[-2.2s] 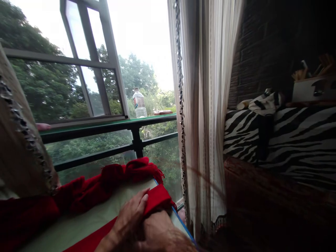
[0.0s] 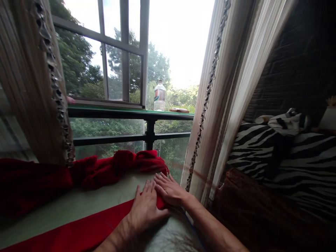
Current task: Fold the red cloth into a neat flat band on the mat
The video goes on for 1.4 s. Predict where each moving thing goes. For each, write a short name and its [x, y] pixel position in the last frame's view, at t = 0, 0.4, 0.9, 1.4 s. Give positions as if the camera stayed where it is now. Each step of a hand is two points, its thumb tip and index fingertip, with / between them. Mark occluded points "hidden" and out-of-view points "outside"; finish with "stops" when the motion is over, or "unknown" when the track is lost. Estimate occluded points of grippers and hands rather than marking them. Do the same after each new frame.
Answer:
long red cloth band: [89, 230] [77, 235] outside outside
left hand: [169, 210]/[159, 183] [153, 219]/[148, 190] [88, 236]/[98, 207] [68, 235]/[83, 209]
right hand: [154, 187]/[152, 177] [155, 194]/[153, 182] [137, 196]/[138, 183] [113, 205]/[116, 189]

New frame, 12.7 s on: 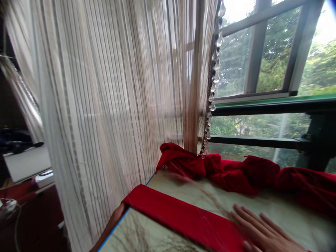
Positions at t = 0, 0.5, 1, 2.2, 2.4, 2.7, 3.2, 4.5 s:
long red cloth band: hidden [218, 229] [223, 233] [220, 226] [225, 225] [233, 232] [232, 238] [222, 234]

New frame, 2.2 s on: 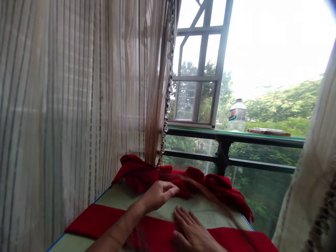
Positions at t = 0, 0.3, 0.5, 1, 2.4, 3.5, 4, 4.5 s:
long red cloth band: [160, 233] [162, 229] [170, 235] [166, 240] [159, 239] [169, 229] [171, 229] [151, 229]
left hand: [177, 192]/[180, 193] [190, 230]/[196, 215] [169, 249]/[176, 221] outside/[174, 217] [162, 221]/[167, 210] unknown

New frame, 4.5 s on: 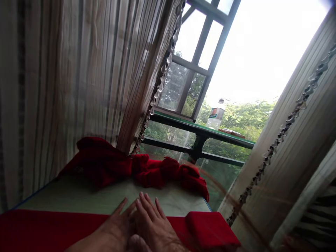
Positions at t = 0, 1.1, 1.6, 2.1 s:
long red cloth band: [116, 230] [126, 244] [126, 231] [129, 238]
left hand: [141, 251]/[156, 217] [133, 237]/[140, 209] [134, 240]/[140, 209] [128, 209]/[135, 201]

